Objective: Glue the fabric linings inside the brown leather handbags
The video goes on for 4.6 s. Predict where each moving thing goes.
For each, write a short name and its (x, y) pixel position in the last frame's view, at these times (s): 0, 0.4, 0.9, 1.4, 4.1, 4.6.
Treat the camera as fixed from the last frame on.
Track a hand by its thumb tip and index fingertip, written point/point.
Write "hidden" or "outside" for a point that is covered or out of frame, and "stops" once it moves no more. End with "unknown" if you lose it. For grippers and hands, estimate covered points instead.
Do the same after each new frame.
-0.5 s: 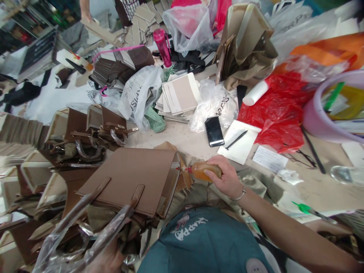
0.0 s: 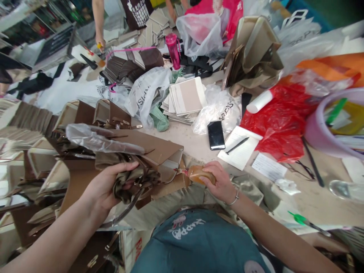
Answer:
brown leather handbag with fabric lining: (142, 163) (143, 156) (143, 152) (144, 147) (155, 133) (157, 132)
amber glue squeeze bottle: (199, 174) (199, 173) (199, 170) (199, 165) (217, 139) (214, 139)
left hand: (137, 169)/(135, 167) (146, 156)/(144, 157) (146, 149)/(142, 153) (147, 144)/(142, 148) (156, 128)/(154, 127) (157, 127)/(155, 126)
right hand: (202, 177)/(202, 171) (204, 180)/(202, 174) (206, 179)/(202, 175) (207, 176)/(204, 170) (220, 154)/(225, 147) (216, 153)/(218, 147)

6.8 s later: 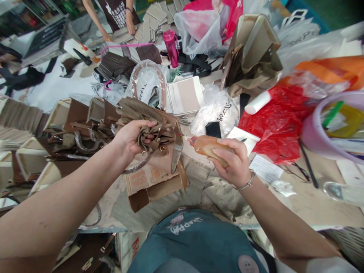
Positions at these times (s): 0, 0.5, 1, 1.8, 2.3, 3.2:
amber glue squeeze bottle: (208, 146) (203, 153) (206, 147) (205, 156) (205, 155) (206, 149)
right hand: (212, 158)/(214, 153) (207, 162)/(205, 156) (208, 156)/(210, 150) (207, 159)/(210, 154) (208, 160)/(211, 154) (210, 152)/(215, 146)

